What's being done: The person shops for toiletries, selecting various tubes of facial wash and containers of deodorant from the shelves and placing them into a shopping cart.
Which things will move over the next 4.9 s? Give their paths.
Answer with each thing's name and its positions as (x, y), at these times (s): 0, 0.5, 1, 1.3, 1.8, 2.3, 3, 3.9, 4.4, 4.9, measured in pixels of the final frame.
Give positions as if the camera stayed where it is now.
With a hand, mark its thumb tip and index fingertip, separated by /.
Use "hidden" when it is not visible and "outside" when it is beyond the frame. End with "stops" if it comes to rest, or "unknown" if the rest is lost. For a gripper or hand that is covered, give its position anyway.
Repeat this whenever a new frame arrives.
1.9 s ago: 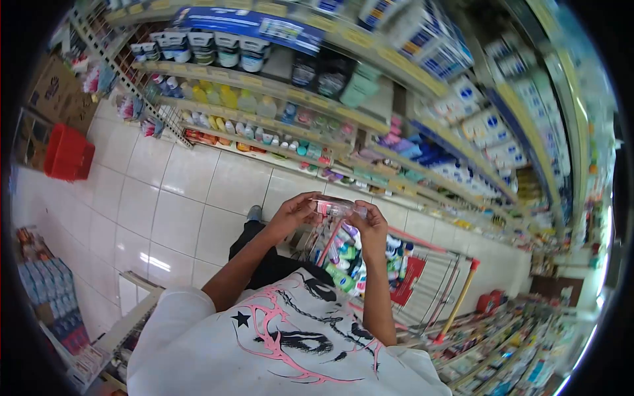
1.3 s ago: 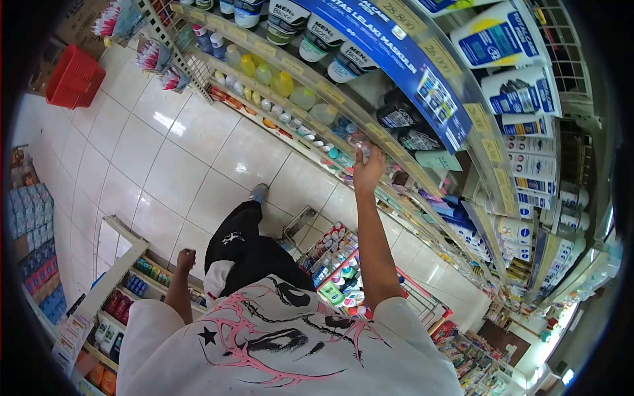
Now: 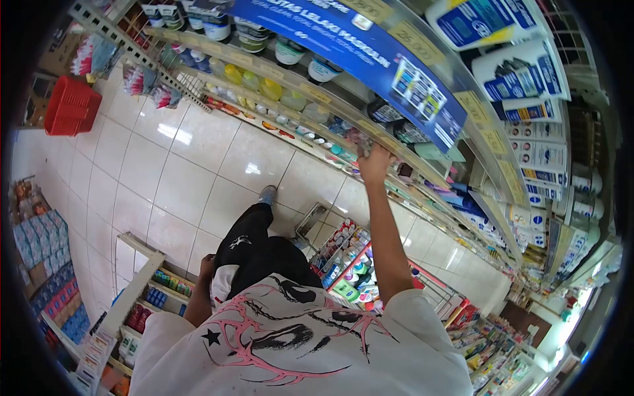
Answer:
white and orange face wash tube: hidden hidden hidden hidden (409, 274) (402, 305) (468, 315) hidden hidden hidden
left hand: (218, 256)/(219, 256) (255, 209)/(253, 208) (270, 275)/(267, 272) (259, 300)/(255, 296) (251, 295)/(249, 287) (396, 309)/(395, 298) (432, 304)/(441, 289) (328, 204)/(326, 190) (363, 206)/(359, 193) (384, 207)/(379, 194)
right hand: (361, 147)/(376, 133) (378, 294)/(383, 291) (369, 297)/(371, 294) (361, 288)/(367, 284) (407, 266)/(403, 265) (398, 316)/(397, 304) (469, 319)/(478, 305) unknown

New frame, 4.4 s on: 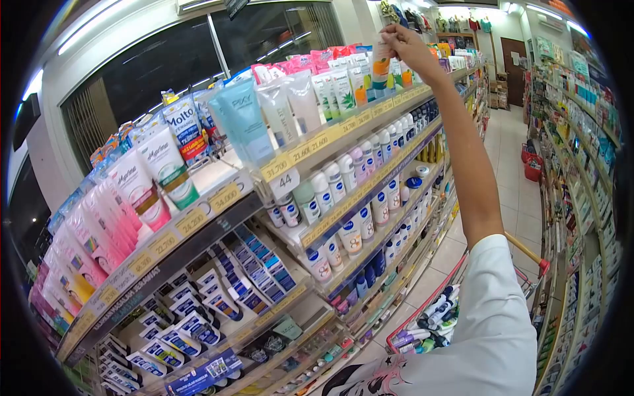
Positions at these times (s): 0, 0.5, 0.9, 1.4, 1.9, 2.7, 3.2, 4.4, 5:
white and orange face wash tube: (380, 64) (371, 74) (365, 81) (364, 85) (366, 84) hidden hidden hidden (366, 84)
left hand: (323, 378)/(320, 375) (329, 365)/(325, 363) (329, 366)/(324, 364) (326, 369)/(322, 366) (325, 369)/(321, 366) (345, 392)/(348, 385) outside (422, 380)/(417, 381) (470, 304)/(464, 300)
right hand: (383, 36)/(381, 37) (371, 48)/(368, 53) (365, 56)/(362, 61) (363, 63)/(360, 67) (365, 65)/(360, 65) (422, 368)/(431, 354) (437, 344)/(437, 343) (460, 314)/(463, 309) (466, 287)/(466, 295)

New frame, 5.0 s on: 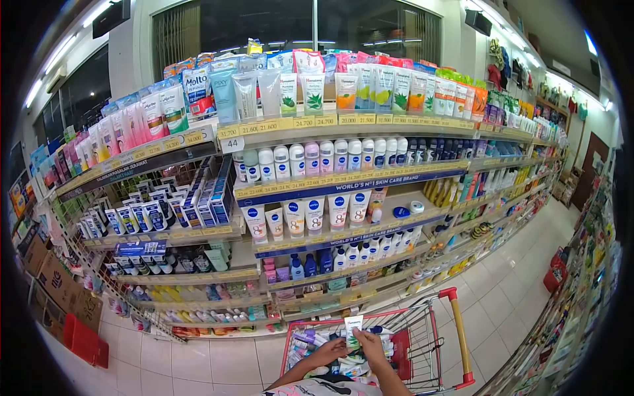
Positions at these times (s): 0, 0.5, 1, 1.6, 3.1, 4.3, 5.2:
white Himalaya neem face wash tube: (353, 333) (305, 278) (277, 258) (305, 91) (332, 83) (332, 93) (332, 93)
left hand: (349, 347)/(353, 341) (294, 298)/(304, 287) (254, 291)/(276, 279) (266, 307)/(278, 306) (254, 343)/(261, 343) (262, 350)/(269, 349) (265, 350)/(270, 351)
right hand: (356, 329)/(353, 336) (317, 251)/(309, 242) (260, 244)/(263, 232) (306, 75)/(319, 62) (332, 66)/(336, 59) (340, 69)/(339, 62) (357, 77)/(356, 75)

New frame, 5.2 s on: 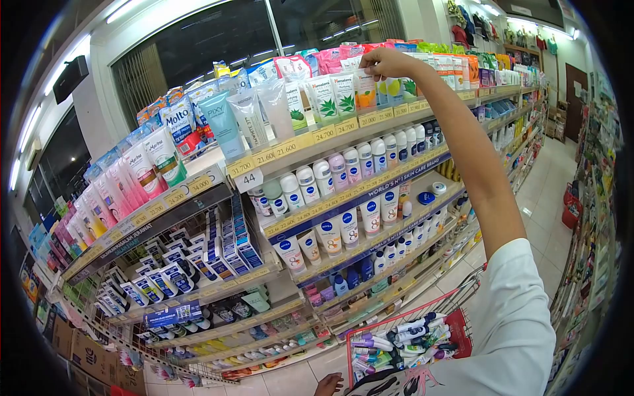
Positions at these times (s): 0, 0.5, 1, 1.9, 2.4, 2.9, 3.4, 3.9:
left hand: (337, 376)/(342, 374) (335, 382)/(337, 380) (336, 389)/(336, 388) (338, 388)/(339, 387) stops
right hand: (365, 71)/(362, 70) (356, 68)/(347, 68) (367, 69)/(357, 69) (373, 75)/(367, 70) (371, 75)/(366, 71) (369, 72)/(362, 69) (345, 80)/(341, 75) (348, 81)/(345, 76)

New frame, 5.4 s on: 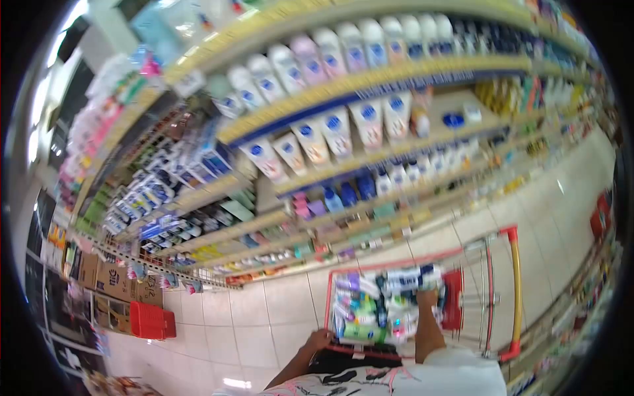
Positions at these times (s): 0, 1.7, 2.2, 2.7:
left hand: (333, 335)/(332, 335) (115, 287)/(121, 302) unknown
right hand: (415, 291)/(429, 284) outside unknown

